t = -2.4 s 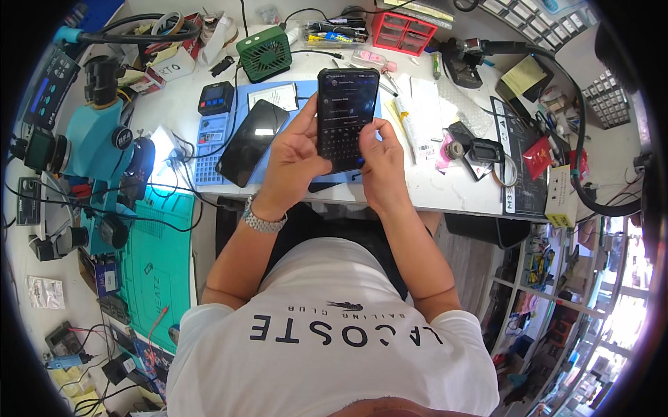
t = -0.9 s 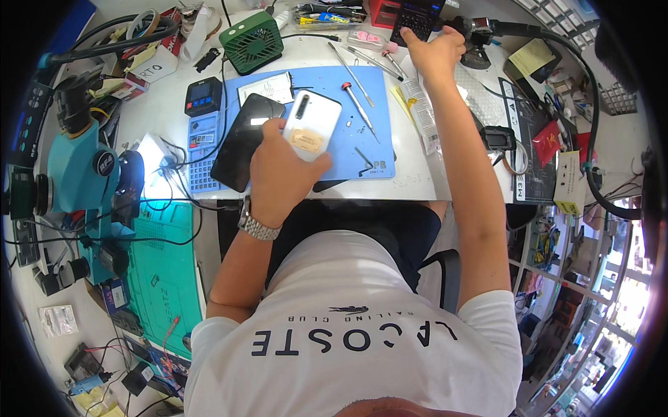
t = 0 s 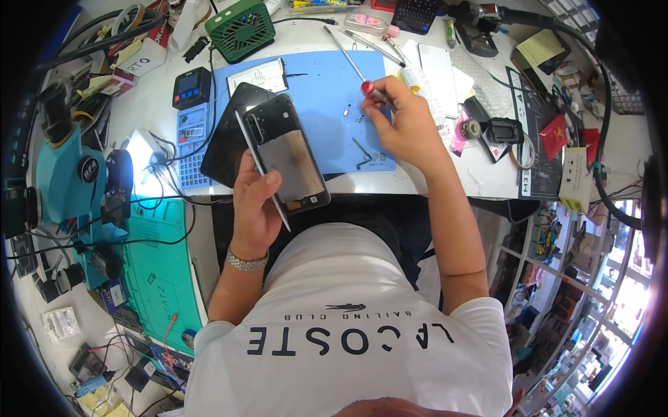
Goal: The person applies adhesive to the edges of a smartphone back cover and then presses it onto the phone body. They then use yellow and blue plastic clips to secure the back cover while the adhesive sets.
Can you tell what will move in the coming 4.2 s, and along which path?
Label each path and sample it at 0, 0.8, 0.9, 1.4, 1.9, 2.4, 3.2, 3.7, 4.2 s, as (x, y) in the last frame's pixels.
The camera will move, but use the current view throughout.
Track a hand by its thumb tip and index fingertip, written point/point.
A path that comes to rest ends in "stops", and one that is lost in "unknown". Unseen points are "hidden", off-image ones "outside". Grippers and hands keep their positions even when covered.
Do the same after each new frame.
smartphone body with exposed internals: (288, 154) (305, 156) (304, 157) (304, 158) (297, 139) (299, 127) (306, 130) (303, 137) (294, 154)
white phone back cover with sticker: (262, 171) (272, 169) (271, 171) (271, 173) (264, 160) (271, 151) (276, 154) (276, 164) (260, 179)
red-capped precision screwdriver: (384, 99) (369, 105) (366, 105) (370, 101) (369, 108) (369, 128) (370, 129) (363, 108) (356, 106)
white adhesive tube: (416, 85) (416, 85) (416, 85) (416, 85) (416, 85) (416, 85) (416, 85) (416, 85) (425, 105)
left hand: (275, 173)/(277, 142) (271, 170)/(294, 144) (269, 170)/(293, 144) (269, 175)/(293, 146) (254, 159)/(286, 134) (262, 145)/(291, 120) (275, 149)/(294, 118) (278, 161)/(292, 126) (253, 182)/(276, 151)
right hand: (372, 109)/(371, 96) (371, 119)/(369, 98) (373, 120)/(369, 96) (376, 113)/(374, 88) (363, 121)/(378, 89) (358, 138)/(376, 104) (358, 136)/(379, 106) (362, 122)/(363, 102) (425, 124)/(449, 115)

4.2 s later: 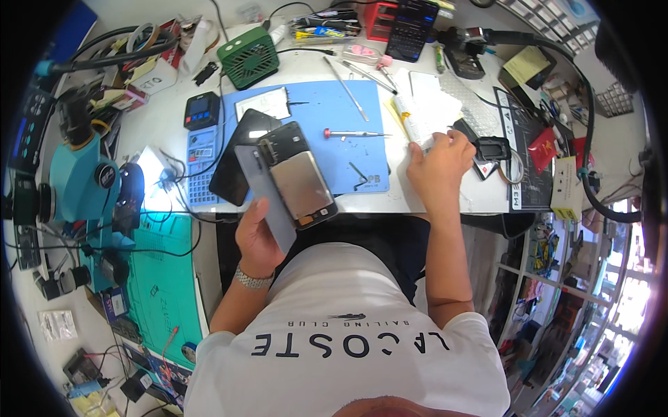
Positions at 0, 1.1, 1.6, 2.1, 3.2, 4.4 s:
smartphone body with exposed internals: (296, 176) (341, 195) (348, 198) (355, 201) (352, 199) (338, 194)
white phone back cover with sticker: (265, 198) (308, 212) (313, 213) (321, 214) (319, 212) (297, 208)
white adhesive tube: (415, 129) (417, 131) (412, 132) (402, 135) (385, 152) (422, 137)
left hand: (259, 200)/(280, 173) (305, 219)/(327, 186) (310, 223)/(331, 191) (317, 226)/(339, 190) (314, 224)/(337, 191) (283, 217)/(314, 193)
right hand: (417, 148)/(438, 138) (488, 98)/(448, 119) (481, 95)/(442, 121) (465, 88)/(434, 122) (456, 94)/(415, 140) (494, 96)/(452, 123)

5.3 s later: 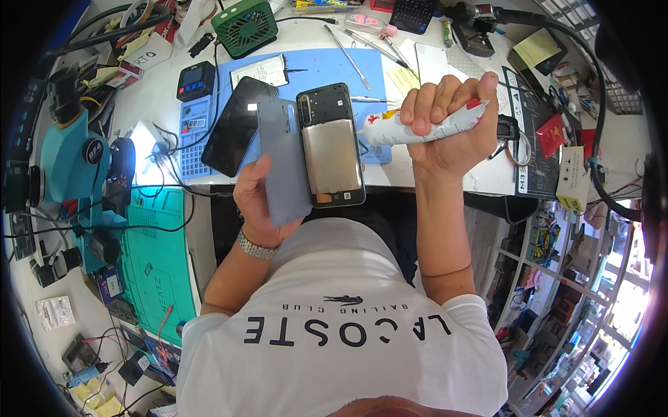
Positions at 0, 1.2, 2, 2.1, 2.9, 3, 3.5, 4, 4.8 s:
smartphone body with exposed internals: (331, 146) (316, 122) (321, 118) (320, 118) (329, 124) (330, 125) (336, 131) (341, 135) (349, 150)
white phone back cover with sticker: (283, 160) (270, 140) (275, 137) (276, 137) (289, 138) (291, 139) (301, 146) (307, 153) (316, 161)
white adhesive tube: (423, 123) (422, 146) (398, 154) (396, 154) (381, 159) (380, 159) (385, 149) (389, 141) (394, 130)
left hand: (262, 156)/(295, 134) (243, 134)/(279, 112) (250, 130)/(290, 112) (251, 130)/(291, 111) (267, 131)/(305, 121) (270, 132)/(308, 124) (288, 144)/(324, 132) (296, 143)/(334, 138) (312, 165)/(347, 142)
right hand: (501, 84)/(456, 116) (499, 94)/(459, 136) (473, 91)/(437, 141) (472, 90)/(435, 142) (459, 91)/(421, 143) (459, 90)/(421, 142) (460, 84)/(425, 133) (463, 79)/(429, 125) (465, 68)/(433, 120)

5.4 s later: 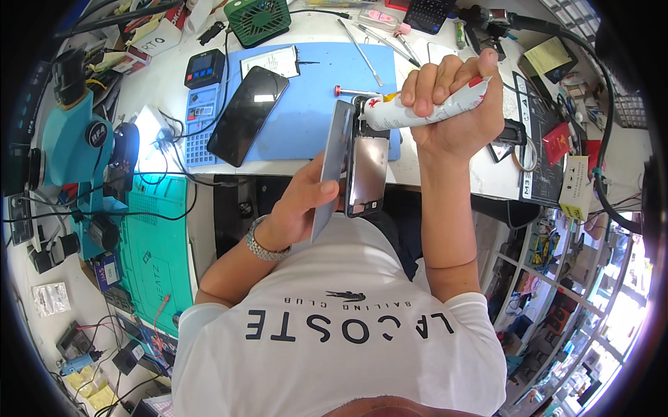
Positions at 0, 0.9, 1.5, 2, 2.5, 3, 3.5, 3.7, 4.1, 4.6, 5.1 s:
smartphone body with exposed internals: (368, 157) (363, 159) (324, 147) (288, 145) (328, 151) (330, 153) (330, 159) (335, 159) (347, 142) (340, 188) (302, 136)
white phone back cover with sticker: (333, 169) (319, 173) (289, 165) (269, 155) (326, 159) (330, 154) (330, 159) (335, 159) (347, 142) hidden hidden
white adhesive tube: (425, 105) (445, 98) (507, 125) (386, 85) (422, 98) stops
left hand: (331, 178)/(361, 160) (316, 192)/(338, 149) (293, 173)/(312, 134) (293, 169)/(272, 135) (331, 161)/(321, 131) (307, 150)/(319, 133) (309, 156)/(323, 140) (318, 158)/(325, 143) (317, 165)/(325, 148) (309, 201)/(342, 177) (308, 154)/(297, 124)
right hand: (496, 59)/(460, 100) (513, 65)/(477, 90) (435, 151)/(450, 103) (355, 128)/(361, 108) (343, 130)/(349, 105) (352, 120)/(355, 98) (342, 133)/(347, 109) (344, 131)/(351, 110) (367, 117)/(374, 97) (367, 141)/(357, 110) (334, 155)/(340, 127)

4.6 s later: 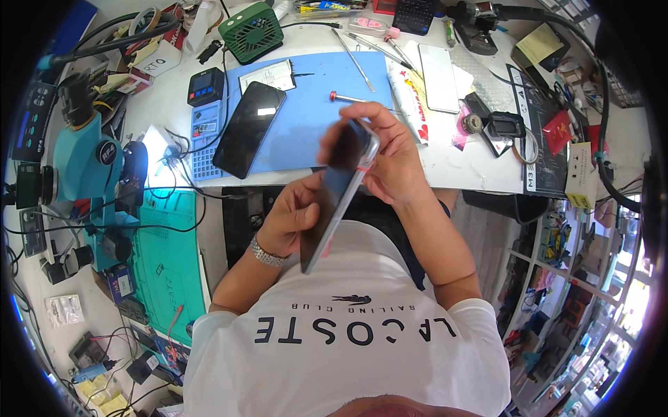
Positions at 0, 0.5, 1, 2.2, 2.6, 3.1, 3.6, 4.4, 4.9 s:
smartphone body with exposed internals: (338, 193) (301, 146) (302, 147) (337, 170) (329, 166) (325, 161) (312, 143) (326, 156) hidden
white phone back cover with sticker: hidden hidden hidden (331, 170) (323, 166) (314, 163) (302, 147) (318, 159) hidden
white adhesive tube: (409, 104) (409, 104) (409, 104) (409, 104) (409, 104) (409, 104) (409, 100) (476, 95) (437, 128)
left hand: (309, 207)/(342, 183) (308, 163)/(296, 135) (270, 152)/(316, 128) (336, 210)/(327, 144) (337, 211)/(322, 141) (338, 216)/(319, 143) (316, 188)/(286, 129) (317, 191)/(299, 133) unknown
right hand: (360, 147)/(349, 117) (332, 162)/(336, 135) (330, 165)/(337, 127) (346, 177)/(360, 125) (337, 172)/(348, 112) (348, 184)/(348, 127) (401, 139)/(418, 101) (517, 119)/(494, 99) (463, 116)/(460, 110)

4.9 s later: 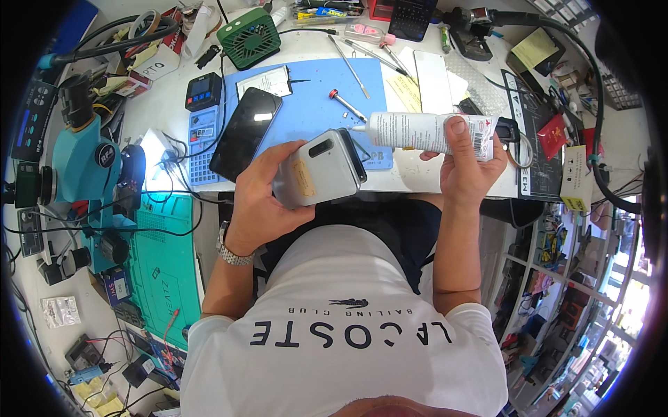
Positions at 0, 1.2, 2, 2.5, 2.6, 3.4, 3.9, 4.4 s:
smartphone body with exposed internals: hidden (313, 158) (311, 171) (312, 178) (312, 180) (326, 191) (324, 189) (317, 188)
white phone back cover with sticker: hidden (305, 160) (309, 175) (310, 182) (310, 184) (324, 195) (322, 193) (315, 192)
white adhesive tube: (430, 133) (432, 152) (437, 148) (434, 150) (435, 151) (408, 151) (419, 156) (432, 164)
right hand: (456, 121)/(453, 116) (454, 140)/(455, 133) (460, 140)/(462, 132) (455, 138)/(456, 131) (455, 137)/(456, 130) (414, 139)/(420, 130) (425, 146)/(432, 136) (437, 159)/(447, 143)

